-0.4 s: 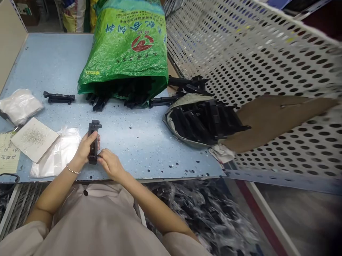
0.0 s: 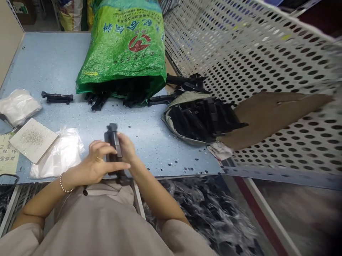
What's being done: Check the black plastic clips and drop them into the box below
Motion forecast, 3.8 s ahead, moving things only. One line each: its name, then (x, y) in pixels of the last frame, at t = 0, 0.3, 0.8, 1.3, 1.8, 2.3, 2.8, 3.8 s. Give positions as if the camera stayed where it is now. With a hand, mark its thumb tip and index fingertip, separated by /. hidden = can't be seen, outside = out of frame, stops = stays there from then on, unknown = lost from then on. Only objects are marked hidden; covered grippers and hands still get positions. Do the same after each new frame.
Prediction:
black plastic clip: (115, 153) (98, 137) (101, 155) stops
black plastic clip: (99, 104) (99, 104) (99, 104) (102, 106) (92, 140) (92, 139) (91, 145) (104, 158)
black plastic clip: (58, 97) (58, 97) (58, 97) (58, 97) (58, 97) (58, 97) (58, 97) (57, 115)
left hand: (111, 165)/(121, 159) (95, 129)/(105, 130) (100, 159)/(100, 145) (97, 146)/(98, 138) (93, 133)/(98, 137) (92, 131)/(97, 136) (91, 134)/(92, 134) (60, 123)/(59, 121)

